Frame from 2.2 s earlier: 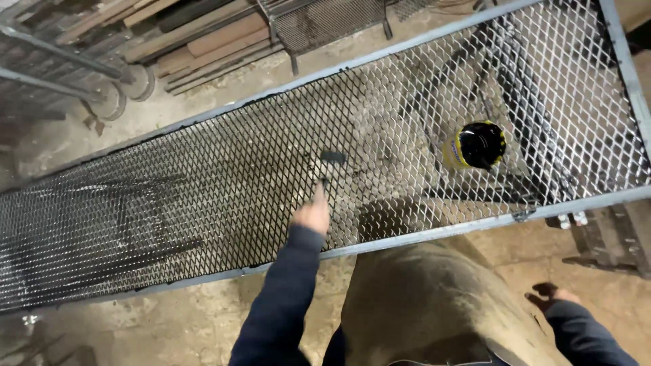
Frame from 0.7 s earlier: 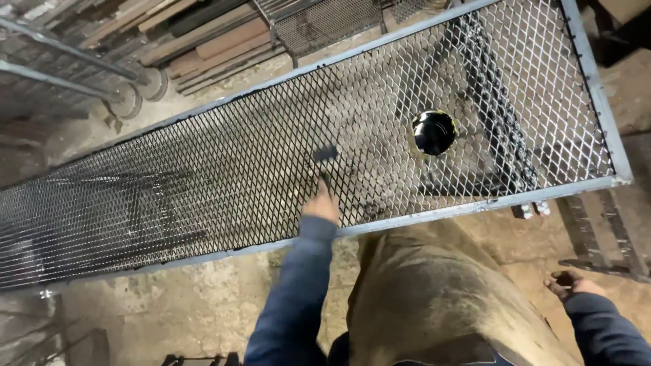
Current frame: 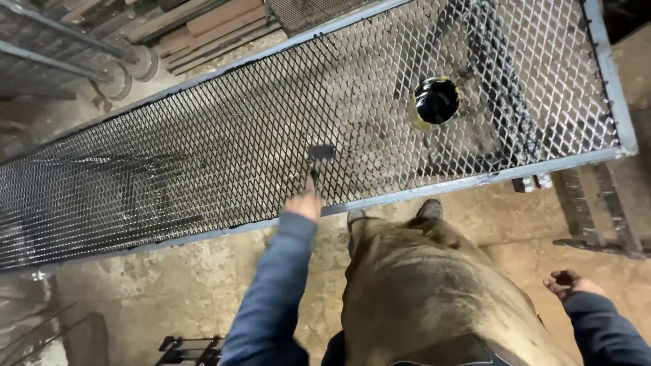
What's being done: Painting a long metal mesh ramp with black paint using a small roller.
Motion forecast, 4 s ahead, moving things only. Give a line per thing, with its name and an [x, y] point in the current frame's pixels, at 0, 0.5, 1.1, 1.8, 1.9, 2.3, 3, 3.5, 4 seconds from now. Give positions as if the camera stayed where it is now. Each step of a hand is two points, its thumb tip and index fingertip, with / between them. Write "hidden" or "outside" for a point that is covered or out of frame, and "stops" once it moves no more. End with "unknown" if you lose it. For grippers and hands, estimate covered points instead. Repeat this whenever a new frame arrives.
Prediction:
small paint roller: [319, 158] [330, 152] [309, 181] [279, 196] [284, 191] [295, 188] [326, 173] stops
left hand: [318, 196]/[306, 174] [327, 198]/[316, 174] [278, 213]/[284, 191] [234, 213]/[255, 200] [238, 206]/[258, 194] [247, 202]/[268, 191] [283, 185]/[302, 175] [276, 187]/[298, 179] [277, 188]/[301, 178]
right hand: [540, 280]/[550, 272] [493, 285]/[503, 278] [463, 309]/[473, 305] [447, 315]/[459, 311] [445, 315]/[458, 312] [448, 308]/[461, 305] [440, 309]/[452, 306] [441, 312]/[452, 311] [439, 315]/[450, 314]

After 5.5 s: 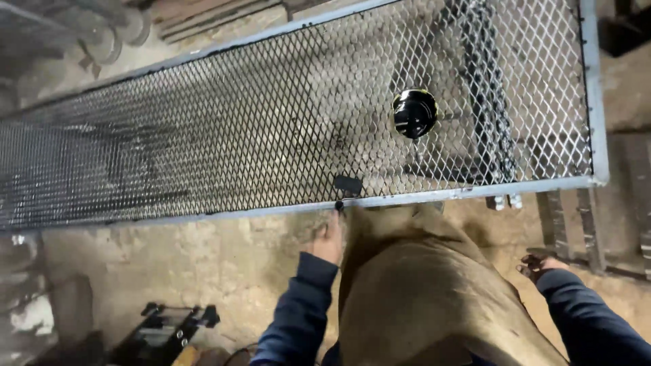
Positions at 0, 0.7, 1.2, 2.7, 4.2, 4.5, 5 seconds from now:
small paint roller: [346, 190] [342, 184] [330, 173] [333, 148] [326, 40] [337, 81] [358, 18]
left hand: [337, 234]/[334, 212] [347, 228]/[338, 204] [321, 212]/[324, 189] [340, 190]/[328, 170] [332, 80]/[317, 61] [333, 124]/[326, 100] [363, 68]/[349, 46]
right hand: [525, 257]/[523, 252] [530, 260]/[529, 243] [543, 250]/[545, 240] [559, 246]/[549, 239] [544, 272]/[552, 264] [535, 294]/[543, 288] [541, 287]/[550, 283]

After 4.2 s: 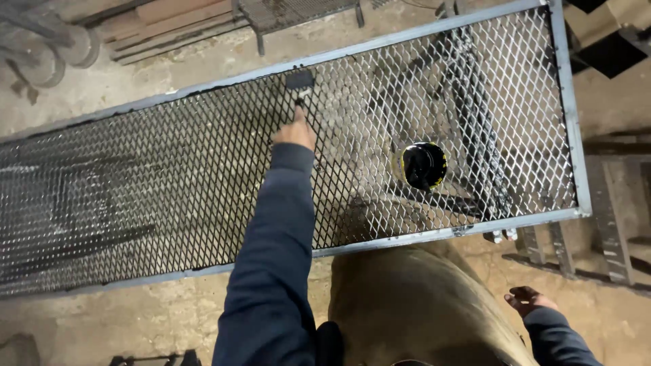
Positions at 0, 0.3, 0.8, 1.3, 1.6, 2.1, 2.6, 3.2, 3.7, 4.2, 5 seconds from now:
small paint roller: [300, 85] [313, 128] [332, 66] [345, 75] [345, 84] [342, 63] [341, 104] [345, 183] [325, 156] [308, 114] [312, 114]
left hand: [306, 125]/[290, 105] [310, 170]/[302, 147] [338, 114]/[323, 91] [348, 111]/[335, 94] [345, 122]/[334, 103] [354, 107]/[340, 92] [347, 140]/[333, 121] [353, 223]/[339, 202] [323, 200]/[314, 175] [322, 153]/[305, 135] [319, 155]/[304, 134]
right hand: [503, 295]/[510, 287] [497, 316]/[502, 309] [502, 310]/[508, 304] [500, 319]/[505, 314] [502, 321]/[506, 314] [500, 320]/[504, 314] [504, 313]/[506, 307] [502, 305]/[507, 297] [511, 301]/[515, 294] [504, 297]/[508, 288] [501, 296]/[511, 292]

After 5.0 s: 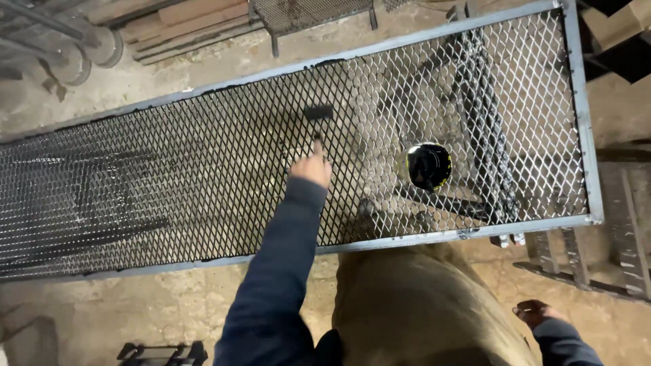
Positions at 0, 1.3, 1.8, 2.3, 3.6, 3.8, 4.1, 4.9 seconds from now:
small paint roller: [318, 118] [342, 182] [378, 194] [417, 168] [443, 161] [443, 159] stops
yellow can of black paint: [428, 167] [453, 165] [470, 163] [448, 161] stops
paint-covered brush: [432, 188] [463, 181] [490, 179] [478, 175] [497, 169] [495, 166] stops
left hand: [325, 159]/[310, 139] [325, 222]/[320, 216] [361, 243]/[353, 235] [380, 212]/[376, 198] [427, 179]/[415, 173] [428, 175]/[418, 171] [420, 170]/[421, 167] [425, 170]/[426, 166]
right hand: [510, 307]/[521, 303] [433, 177]/[457, 147] [450, 180]/[473, 147] [463, 196]/[475, 172] [495, 184]/[506, 171] stops

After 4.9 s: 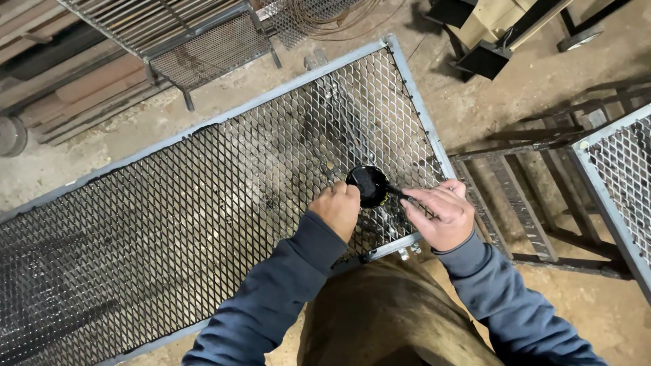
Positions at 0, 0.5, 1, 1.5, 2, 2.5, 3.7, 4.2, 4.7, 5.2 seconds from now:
paint-covered brush: [395, 191] [396, 192] [394, 196] [393, 196] [392, 196] [392, 199] [390, 199] [390, 201] [388, 203] [391, 196]
left hand: [347, 202]/[347, 198] [347, 201]/[346, 196] [346, 201]/[346, 199] [345, 202]/[344, 199] [345, 202]/[344, 199] [343, 203]/[342, 199] [342, 205]/[340, 202] [342, 206]/[341, 204] [344, 203]/[342, 203] [342, 208]/[336, 208]
right hand: [406, 203]/[407, 191] [405, 203]/[407, 191] [405, 207]/[407, 197] [405, 208]/[407, 196] [403, 206]/[406, 197] [400, 209]/[402, 199] [400, 209]/[402, 199] [400, 211]/[403, 201] [396, 213]/[398, 203] [407, 209]/[411, 199]

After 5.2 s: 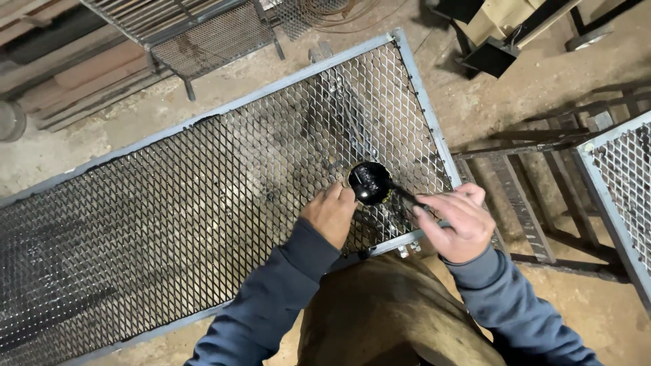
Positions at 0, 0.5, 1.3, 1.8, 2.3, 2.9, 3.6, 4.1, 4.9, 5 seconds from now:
small paint roller: [364, 183] [297, 212] [266, 229] [240, 161] [236, 130] [238, 146] [243, 126] [249, 121] [242, 125] [258, 143]
paint-covered brush: [402, 193] [390, 199] [383, 219] stops
left hand: [350, 204]/[344, 203] [280, 262]/[271, 250] [286, 266]/[264, 250] [257, 200]/[239, 185] [251, 167]/[232, 154] [246, 181]/[229, 163] [246, 164]/[235, 147] [259, 159]/[245, 144] [262, 161]/[246, 151] [274, 174]/[255, 160]
right hand: [417, 207]/[421, 197] [397, 202]/[398, 191] [379, 221]/[376, 203] [402, 229]/[419, 198] [406, 235]/[421, 202] [410, 228]/[423, 203] [415, 232]/[425, 207] [418, 229]/[428, 206] [399, 227]/[407, 198] [396, 228]/[406, 192]

